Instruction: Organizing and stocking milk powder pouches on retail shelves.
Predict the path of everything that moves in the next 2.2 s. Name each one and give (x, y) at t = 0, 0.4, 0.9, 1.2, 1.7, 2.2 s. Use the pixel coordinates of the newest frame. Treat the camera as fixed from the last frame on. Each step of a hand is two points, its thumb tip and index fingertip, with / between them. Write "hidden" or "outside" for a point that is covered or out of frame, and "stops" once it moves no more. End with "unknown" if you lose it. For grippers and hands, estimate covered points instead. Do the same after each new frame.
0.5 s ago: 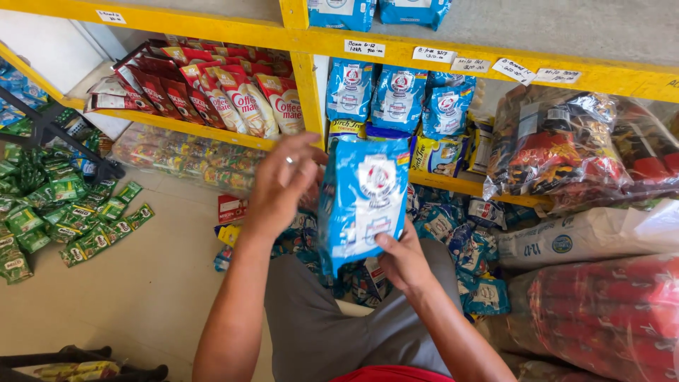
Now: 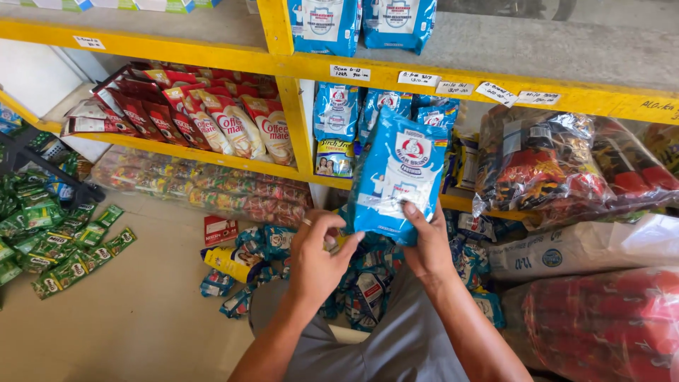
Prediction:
blue Bear Brand milk powder pouch: (401, 176) (406, 179) (401, 168) (402, 121) (408, 14) (397, 33)
left hand: (364, 239)/(342, 217) (346, 231)/(342, 234) (378, 209)/(363, 173) (381, 159)/(370, 131) (388, 58)/(367, 23) (384, 72)/(355, 35)
right hand: (406, 207)/(412, 183) (416, 207)/(416, 187) (403, 209)/(422, 182) (412, 171)/(426, 130) (413, 66)/(432, 24) (412, 74)/(432, 44)

